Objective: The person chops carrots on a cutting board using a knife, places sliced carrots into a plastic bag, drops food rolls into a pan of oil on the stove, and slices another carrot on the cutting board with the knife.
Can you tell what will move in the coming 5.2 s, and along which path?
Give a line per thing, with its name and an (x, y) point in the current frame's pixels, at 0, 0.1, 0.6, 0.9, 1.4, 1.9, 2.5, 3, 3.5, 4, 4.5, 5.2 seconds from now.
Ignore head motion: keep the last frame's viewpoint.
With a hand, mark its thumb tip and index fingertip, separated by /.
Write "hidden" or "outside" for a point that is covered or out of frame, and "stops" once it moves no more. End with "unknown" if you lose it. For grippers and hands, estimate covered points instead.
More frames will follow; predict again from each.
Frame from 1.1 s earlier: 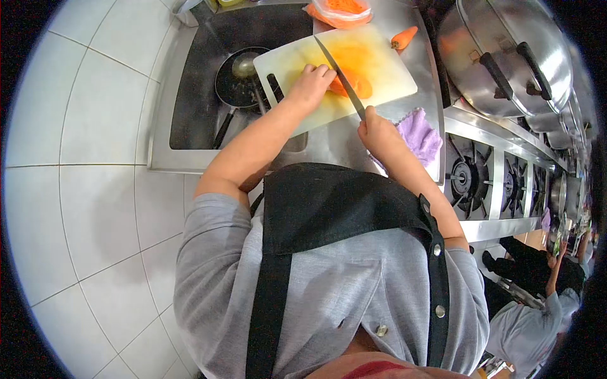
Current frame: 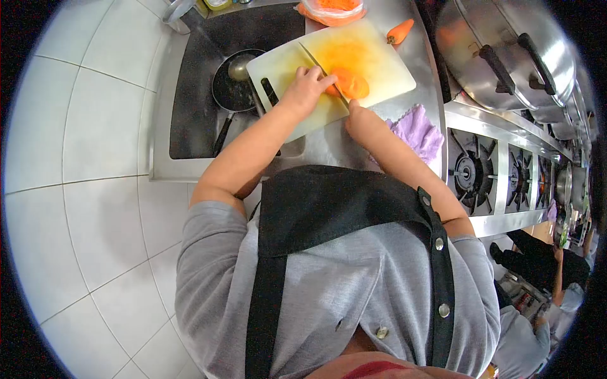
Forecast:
large kitchen knife: (329, 80) (329, 79) (341, 83) (338, 86) (335, 83) (326, 80) (326, 80) (332, 82) (327, 77) (323, 72) (324, 75) (319, 72)
left hand: (319, 87)/(334, 78) (320, 87)/(331, 76) (318, 88)/(325, 78) (318, 87)/(325, 77) (318, 88)/(327, 77) (313, 86)/(323, 76) (314, 82)/(320, 71) (314, 86)/(318, 76) (313, 85)/(318, 76) (313, 85)/(318, 76) (311, 86)/(317, 76) (312, 86)/(312, 77)
right hand: (355, 115)/(354, 112) (355, 115)/(354, 112) (361, 123)/(368, 118) (360, 126)/(367, 122) (358, 121)/(365, 116) (353, 113)/(353, 112) (350, 117)/(352, 112) (358, 120)/(363, 118) (348, 112)/(354, 108) (343, 109)/(348, 102) (348, 113)/(352, 109) (342, 109)/(347, 105)

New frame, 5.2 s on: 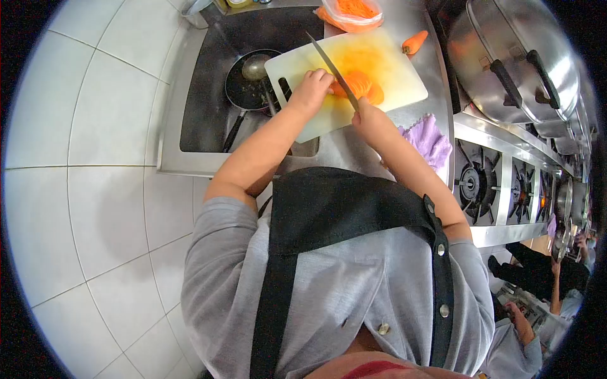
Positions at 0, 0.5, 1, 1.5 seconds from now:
right hand: (358, 113)/(362, 110) (366, 121)/(372, 118) (365, 124)/(371, 121) (358, 114)/(362, 111)

